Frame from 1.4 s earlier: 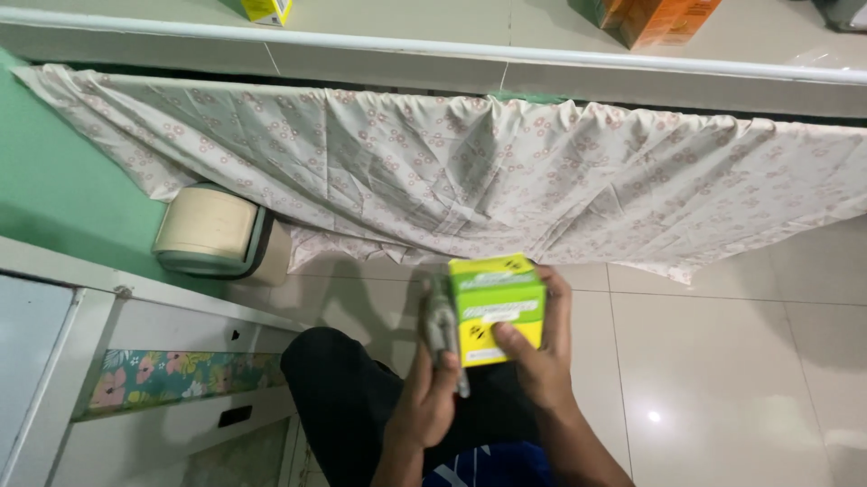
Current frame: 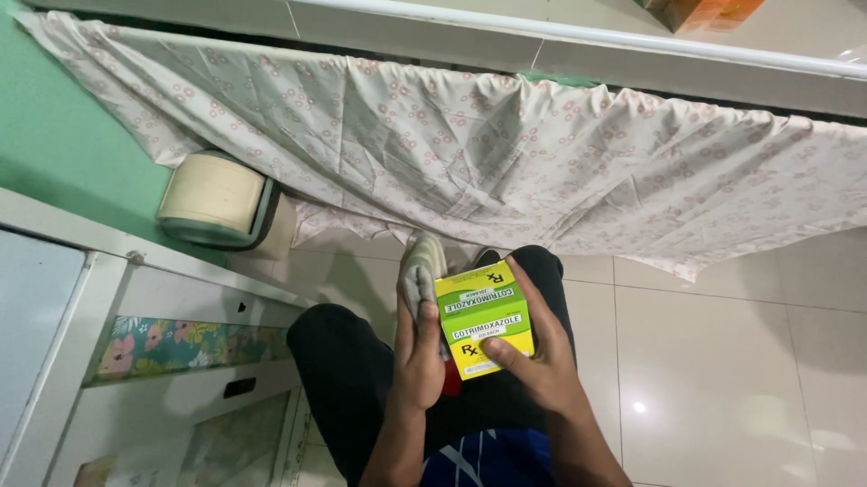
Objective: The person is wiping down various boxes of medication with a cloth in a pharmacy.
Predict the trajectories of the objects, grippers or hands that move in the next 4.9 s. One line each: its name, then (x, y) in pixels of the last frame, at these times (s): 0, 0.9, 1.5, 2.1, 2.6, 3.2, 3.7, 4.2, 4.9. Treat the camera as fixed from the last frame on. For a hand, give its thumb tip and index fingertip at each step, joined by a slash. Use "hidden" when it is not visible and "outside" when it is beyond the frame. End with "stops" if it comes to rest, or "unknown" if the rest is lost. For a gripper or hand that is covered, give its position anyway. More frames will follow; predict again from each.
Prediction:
green and yellow Cotrimoxazole box: (484, 319) (202, 453) (380, 350) (547, 280) (486, 323) (600, 346) outside outside (741, 414)
folded grey-green cloth: (421, 277) outside (265, 350) (473, 274) (417, 280) (566, 299) (800, 438) outside (751, 337)
left hand: (434, 303)/(418, 252) outside (286, 374)/(245, 305) (493, 299)/(472, 227) (433, 315)/(413, 239) (585, 337)/(570, 261) (806, 486)/(837, 417) outside (762, 386)/(766, 314)
right hand: (485, 346)/(508, 265) (228, 476)/(200, 351) (385, 388)/(389, 277) (533, 306)/(598, 254) (488, 356)/(520, 266) (596, 379)/(653, 317) outside outside (731, 447)/(794, 402)

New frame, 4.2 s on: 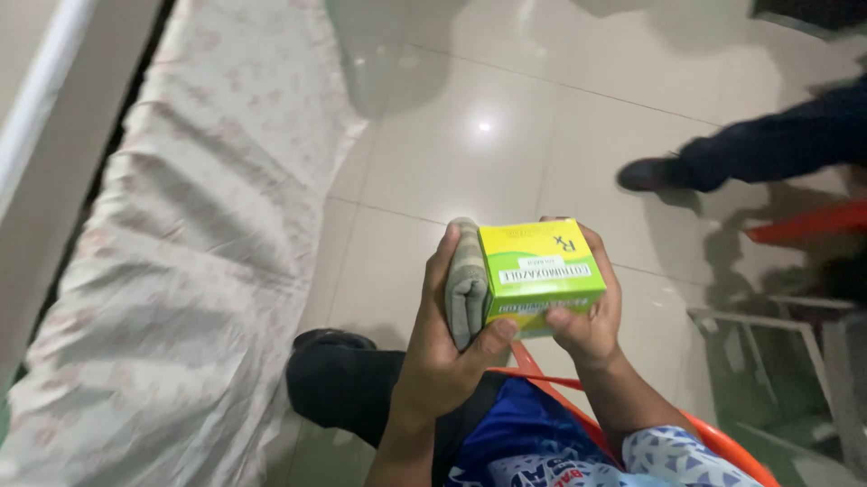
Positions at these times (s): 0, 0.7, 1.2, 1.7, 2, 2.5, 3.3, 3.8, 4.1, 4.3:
green and yellow Cotrimoxazole box: (539, 273) (357, 392) outside outside outside outside outside outside outside outside
folded grey-green cloth: (466, 281) (240, 447) outside outside outside outside outside outside outside outside
left hand: (510, 325)/(459, 232) (297, 473)/(216, 397) outside outside outside outside outside outside outside outside
right hand: (552, 317)/(559, 225) (389, 427)/(347, 321) outside outside outside outside outside outside outside outside

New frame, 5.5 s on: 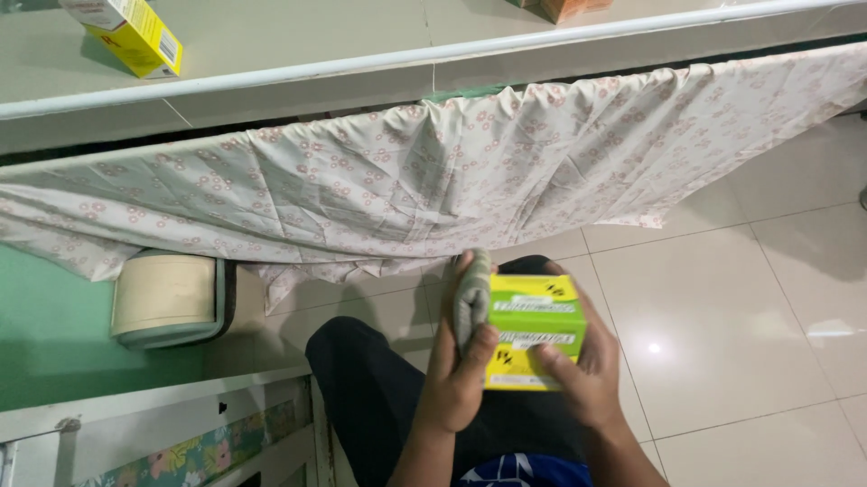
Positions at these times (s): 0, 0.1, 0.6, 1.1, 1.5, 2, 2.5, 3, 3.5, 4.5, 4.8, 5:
green and yellow Cotrimoxazole box: (534, 330) (520, 341) (530, 335) (548, 318) (547, 320) (526, 339) (525, 335) (516, 345) (530, 351) (509, 347) (531, 323) (532, 322)
folded grey-green cloth: (471, 298) (459, 294) (470, 299) (483, 306) (483, 308) (465, 299) (463, 301) (453, 300) (459, 306) (448, 304) (470, 312) (474, 317)
left hand: (493, 329)/(468, 260) (479, 325)/(458, 257) (490, 327)/(469, 259) (504, 335)/(482, 268) (504, 336)/(480, 268) (488, 332)/(464, 260) (485, 330)/(461, 263) (477, 333)/(450, 261) (475, 339)/(459, 267) (466, 339)/(440, 271) (483, 350)/(457, 280) (485, 351)/(467, 283)
right hand: (539, 354)/(553, 269) (526, 360)/(535, 282) (536, 351)/(546, 278) (552, 334)/(569, 264) (551, 336)/(567, 265) (532, 357)/(544, 280) (530, 356)/(543, 276) (524, 369)/(531, 284) (557, 353)/(527, 278) (505, 392)/(516, 280) (535, 363)/(533, 318) (529, 365)/(525, 329)

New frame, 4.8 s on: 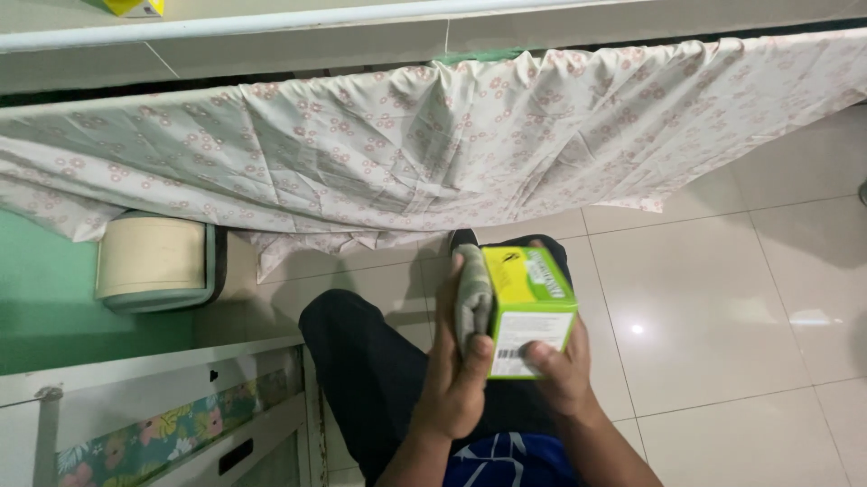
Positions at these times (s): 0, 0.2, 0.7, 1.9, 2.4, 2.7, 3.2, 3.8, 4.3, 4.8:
green and yellow Cotrimoxazole box: (530, 310) (531, 309) (488, 302) (492, 306) (488, 329) (495, 291) (507, 299) (504, 300) (428, 314) (391, 301)
folded grey-green cloth: (471, 296) (475, 301) (425, 289) (429, 286) (414, 287) (433, 293) (437, 292) (448, 320) (367, 327) (328, 312)
left hand: (484, 336)/(459, 262) (487, 338)/(469, 266) (459, 323)/(425, 261) (444, 316)/(420, 264) (430, 315)/(417, 257) (452, 322)/(436, 272) (458, 310)/(417, 259) (482, 341)/(425, 284) (385, 349)/(356, 287) (342, 335)/(316, 276)
right hand: (533, 350)/(532, 305) (527, 352)/(523, 316) (536, 293)/(505, 278) (492, 326)/(522, 257) (493, 343)/(502, 268) (524, 292)/(507, 275) (516, 337)/(508, 282) (511, 348)/(524, 250) (408, 380)/(458, 278) (383, 363)/(417, 262)

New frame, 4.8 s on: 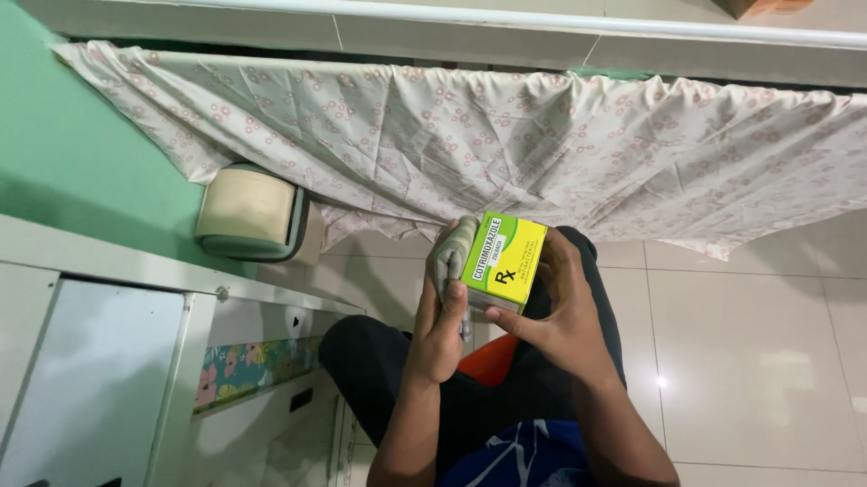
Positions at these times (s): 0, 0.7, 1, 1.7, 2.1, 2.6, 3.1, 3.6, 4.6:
green and yellow Cotrimoxazole box: (504, 261) (562, 254) (581, 286) (592, 291) (587, 261) (571, 272) (508, 293) (278, 419) outside
folded grey-green cloth: (452, 257) (510, 249) (528, 245) (537, 256) (529, 273) (503, 261) (434, 291) (181, 466) (128, 473)
left hand: (467, 279)/(444, 223) (523, 266)/(496, 214) (537, 263)/(526, 214) (544, 281)/(529, 223) (547, 302)/(520, 241) (524, 280)/(498, 228) (459, 310)/(430, 265) (230, 484)/(166, 438) outside/(112, 471)
right hand: (485, 317)/(536, 230) (532, 314)/(590, 224) (567, 347)/(593, 247) (584, 341)/(598, 248) (557, 316)/(611, 231) (537, 337)/(617, 256) (491, 363)/(547, 260) (324, 466)/(307, 330) outside

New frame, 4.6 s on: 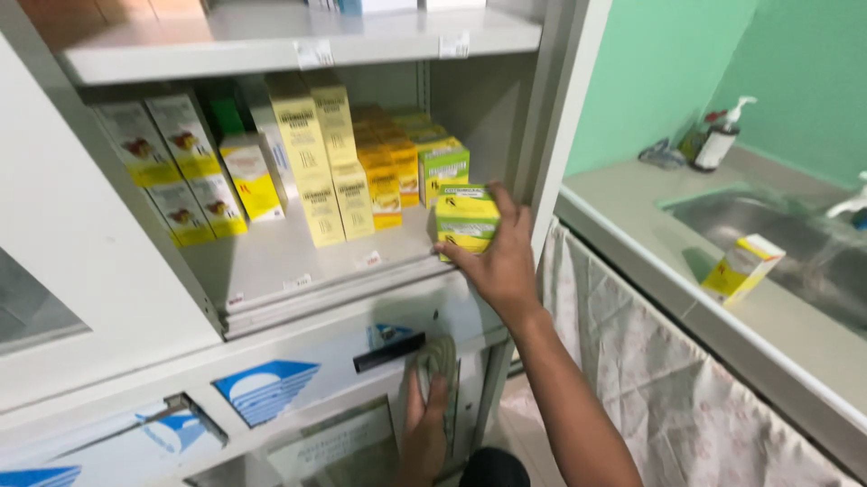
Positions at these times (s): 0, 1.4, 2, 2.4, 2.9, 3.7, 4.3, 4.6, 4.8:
green and yellow Cotrimoxazole box: (467, 222) (451, 184) (448, 188) (450, 186) (451, 190) (459, 221) stops
folded grey-green cloth: (435, 365) (444, 380) (448, 385) (443, 391) (447, 387) (451, 397) (558, 381) (672, 416) (688, 425)
left hand: (439, 384)/(426, 358) (452, 390)/(446, 362) (457, 400)/(445, 370) (458, 403)/(455, 370) (458, 401)/(452, 370) (476, 397)/(459, 367) (589, 406)/(556, 351) (695, 444)/(676, 379) (712, 451)/(694, 384)
right hand: (435, 250)/(497, 183) (425, 216)/(483, 170) (438, 231)/(452, 201) (439, 241)/(453, 204) (439, 240)/(454, 212) (435, 252)/(447, 225) (596, 370)/(618, 337) (720, 433)/(757, 408) (752, 451)/(795, 429)

